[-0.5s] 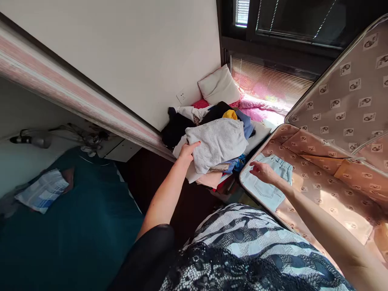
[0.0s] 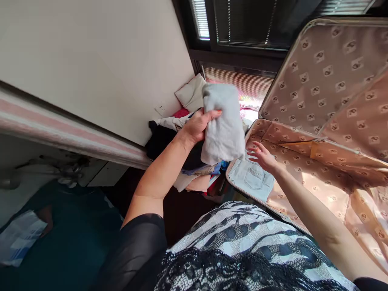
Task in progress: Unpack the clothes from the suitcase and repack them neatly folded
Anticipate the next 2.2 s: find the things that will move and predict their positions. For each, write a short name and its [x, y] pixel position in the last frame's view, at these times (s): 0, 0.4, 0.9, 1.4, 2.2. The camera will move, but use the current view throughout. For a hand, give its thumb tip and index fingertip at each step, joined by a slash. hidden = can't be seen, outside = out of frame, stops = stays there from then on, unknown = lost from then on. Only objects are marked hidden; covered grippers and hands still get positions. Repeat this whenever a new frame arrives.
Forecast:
light grey sweatpants: [222, 124] [297, 148] [283, 163] [316, 175] [306, 174]
left hand: [218, 110]/[218, 108] [272, 128]/[273, 128] [268, 152]/[267, 144] [292, 162]/[290, 153] [288, 161]/[285, 152]

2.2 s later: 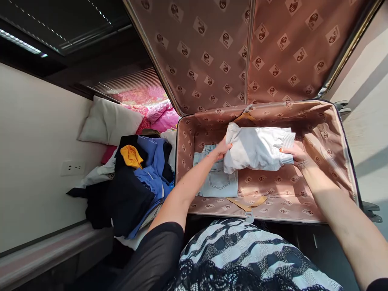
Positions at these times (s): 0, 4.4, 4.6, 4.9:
light grey sweatpants: [258, 148] [272, 183] stops
dark navy garment: [126, 200] [225, 173] [230, 182] [229, 192]
left hand: [236, 146]/[232, 133] [207, 183]/[215, 165] [211, 177]/[222, 170] [204, 184]/[208, 181]
right hand: [277, 152]/[275, 143] [240, 169]/[231, 165] unknown

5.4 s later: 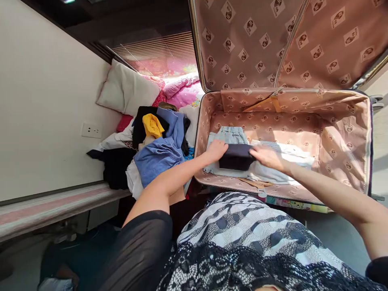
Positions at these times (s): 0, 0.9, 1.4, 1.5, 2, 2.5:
dark navy garment: [236, 157] [235, 133] [231, 118] stops
left hand: [221, 151]/[225, 150] [220, 132]/[221, 126] [229, 125]/[224, 113] [230, 125]/[226, 112] [232, 128]/[228, 116] [207, 160]/[206, 149]
right hand: [255, 156]/[251, 155] [251, 130]/[253, 128] unknown

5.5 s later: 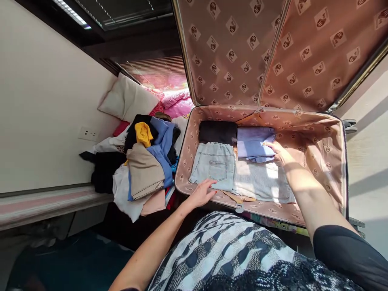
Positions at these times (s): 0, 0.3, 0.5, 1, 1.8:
blue folded garment: [255, 144] [256, 142] [256, 140] [254, 140] [226, 161]
left hand: [215, 192]/[218, 184] [215, 193]/[218, 187] [215, 195]/[219, 188] [210, 199]/[214, 191] [148, 184]/[142, 179]

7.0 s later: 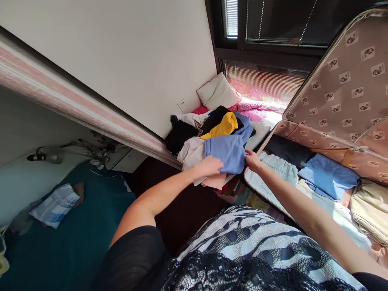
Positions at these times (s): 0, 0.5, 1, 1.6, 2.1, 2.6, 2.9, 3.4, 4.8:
blue folded garment: [226, 153] [224, 155] [231, 150] [317, 184] [386, 199] outside [373, 199] [387, 199] [372, 198]
right hand: [239, 155]/[239, 150] [241, 159]/[241, 150] [231, 157]/[229, 152] [326, 194]/[323, 186] [386, 211]/[387, 208] outside [386, 214]/outside [378, 208]/[387, 202] [346, 183]/[350, 174]

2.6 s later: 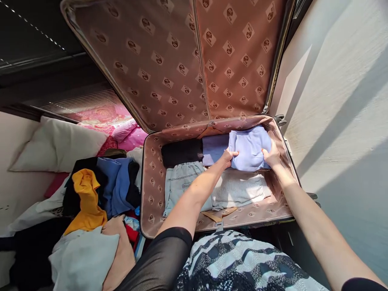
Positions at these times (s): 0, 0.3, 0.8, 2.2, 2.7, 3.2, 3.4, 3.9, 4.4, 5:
blue folded garment: [250, 149] [248, 150] [250, 147] [242, 157] [226, 164] stops
yellow garment: [87, 202] [87, 202] [87, 202] [87, 202] [87, 202] [87, 202] [83, 207] [66, 219] [69, 222] [26, 246]
black garment: [73, 189] [73, 189] [73, 189] [73, 189] [73, 189] [73, 189] [73, 189] [73, 189] [91, 178] [65, 205]
left hand: [240, 155]/[238, 146] [241, 153]/[239, 149] [245, 155]/[236, 147] [116, 240]/[109, 230] [119, 259]/[104, 249] [124, 259]/[105, 251] [124, 260]/[106, 250] [103, 241]/[81, 237] [72, 214]/[78, 207] [51, 227]/[60, 215]
right hand: [262, 149]/[267, 138] [261, 150]/[265, 142] [254, 153]/[256, 143] [231, 151]/[231, 139] [141, 209]/[143, 200] [91, 188]/[102, 172] [94, 189]/[98, 175] [76, 199]/[75, 194] [74, 195]/[78, 185] [60, 234]/[52, 230]

